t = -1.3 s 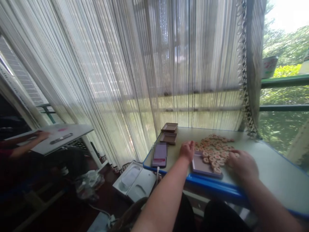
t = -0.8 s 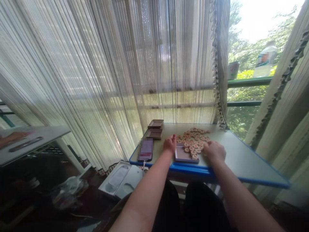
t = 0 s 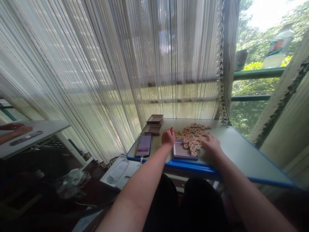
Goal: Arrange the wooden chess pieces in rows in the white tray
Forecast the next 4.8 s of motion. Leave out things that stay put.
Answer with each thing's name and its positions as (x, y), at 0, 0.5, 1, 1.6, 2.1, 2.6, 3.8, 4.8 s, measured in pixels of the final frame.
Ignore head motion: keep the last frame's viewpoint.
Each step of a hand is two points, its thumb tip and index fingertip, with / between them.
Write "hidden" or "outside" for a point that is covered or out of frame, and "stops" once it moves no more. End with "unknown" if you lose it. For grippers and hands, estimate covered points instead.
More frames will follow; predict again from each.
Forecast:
left hand: (171, 127)/(174, 131) (175, 118)/(176, 118) (179, 128)/(178, 128) (177, 129)/(179, 129) (177, 130)/(180, 129) (175, 127)/(179, 125) (184, 133)/(188, 135) (180, 132)/(184, 132)
right hand: (203, 140)/(202, 136) (200, 130)/(201, 131) (201, 132)/(202, 131) (204, 132)/(202, 130) (202, 131)/(200, 130) (198, 133)/(195, 132) (192, 133)/(191, 133) (197, 132)/(194, 132)

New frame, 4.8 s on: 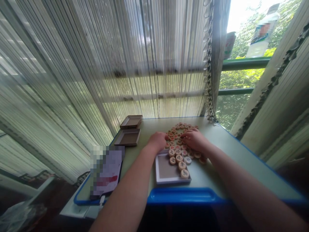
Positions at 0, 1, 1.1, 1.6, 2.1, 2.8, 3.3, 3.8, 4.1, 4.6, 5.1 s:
round wooden chess piece: hidden hidden hidden hidden hidden (165, 134) (174, 133) (175, 136) (176, 148) (172, 156) (172, 155)
left hand: (164, 140)/(169, 139) (166, 138)/(169, 137) (165, 138)/(169, 136) (169, 142)/(174, 143) (164, 137)/(168, 136) (168, 139)/(165, 137) (174, 135)/(175, 133) (175, 138)/(175, 137) (170, 139)/(172, 139) stops
right hand: (184, 138)/(181, 137) (187, 134)/(183, 132) (190, 134)/(186, 131) (194, 135)/(192, 134) (187, 134)/(184, 132) (183, 139)/(180, 138) (177, 139)/(175, 134) (176, 141)/(175, 136) (177, 152)/(175, 147) (175, 162)/(174, 157) (175, 162)/(171, 159)

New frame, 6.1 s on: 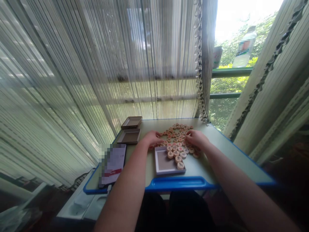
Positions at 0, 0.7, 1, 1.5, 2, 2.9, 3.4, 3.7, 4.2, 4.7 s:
round wooden chess piece: hidden hidden hidden (175, 133) (169, 135) (162, 148) (164, 158) (166, 161) (168, 164) (170, 163)
left hand: (164, 142)/(161, 137) (164, 145)/(162, 141) (162, 144)/(162, 142) (163, 143)/(164, 138) (170, 138)/(172, 135) (163, 150)/(163, 145) (164, 160)/(162, 155) (165, 164)/(164, 157) (166, 165)/(165, 162) (168, 163)/(166, 161)
right hand: (186, 136)/(186, 136) (184, 133)/(185, 134) (182, 132)/(181, 132) (174, 133)/(173, 133) (171, 137)/(169, 135) (171, 140)/(168, 143) (177, 138)/(176, 141) stops

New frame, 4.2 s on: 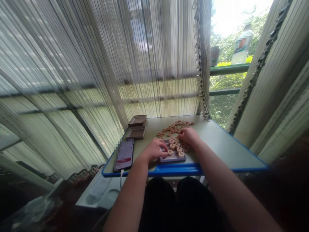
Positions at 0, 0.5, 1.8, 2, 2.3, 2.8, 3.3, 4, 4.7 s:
round wooden chess piece: hidden hidden hidden hidden hidden hidden (178, 131) (181, 136) (175, 139)
left hand: (169, 155)/(168, 153) (171, 153)/(169, 152) (173, 154)/(172, 154) (173, 154)/(172, 154) (173, 154)/(172, 154) (168, 145)/(167, 146) (161, 143)/(164, 140) (159, 140)/(163, 138) (164, 139)/(166, 138)
right hand: (180, 135)/(180, 136) (180, 134)/(180, 136) (179, 135)/(179, 136) (179, 135)/(179, 136) (179, 135)/(179, 136) (180, 134)/(178, 133) (177, 132)/(176, 128) (182, 139)/(179, 134) (175, 141)/(174, 137)

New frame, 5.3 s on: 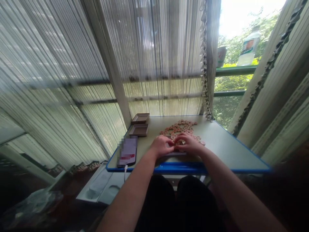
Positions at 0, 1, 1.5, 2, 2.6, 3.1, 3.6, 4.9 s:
left hand: (175, 148)/(174, 146) (175, 147)/(175, 147) (175, 146)/(174, 146) (172, 144)/(172, 141) (166, 141)/(168, 140) (162, 138)/(163, 138) (167, 123)/(168, 121) (174, 125)/(175, 123)
right hand: (176, 147)/(174, 144) (175, 147)/(174, 145) (178, 142)/(176, 142) (179, 140)/(177, 140) (189, 134)/(188, 132) (194, 136)/(192, 135) (187, 128)/(185, 127) (183, 126)/(181, 125)

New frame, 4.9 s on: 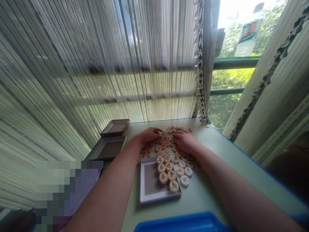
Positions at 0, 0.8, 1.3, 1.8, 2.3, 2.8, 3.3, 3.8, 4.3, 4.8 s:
white round chess piece: (184, 180) (184, 180) (184, 180) (184, 180) (184, 180) (184, 180) (179, 168) (185, 169) (191, 170) (198, 171)
left hand: (161, 138)/(164, 133) (162, 138)/(163, 134) (164, 139)/(164, 136) (166, 139)/(165, 138) (166, 139)/(165, 138) (169, 138)/(165, 138) (170, 138)/(165, 139) (169, 138)/(165, 139) (169, 138)/(166, 139) (165, 134)/(160, 136)
right hand: (174, 139)/(171, 136) (176, 141)/(172, 139) (177, 140)/(173, 139) (174, 143)/(173, 142) (181, 159)/(177, 149) (184, 179)/(177, 150) (183, 171)/(179, 160) (186, 176)/(180, 169) (186, 177)/(184, 173) (173, 154)/(176, 151)

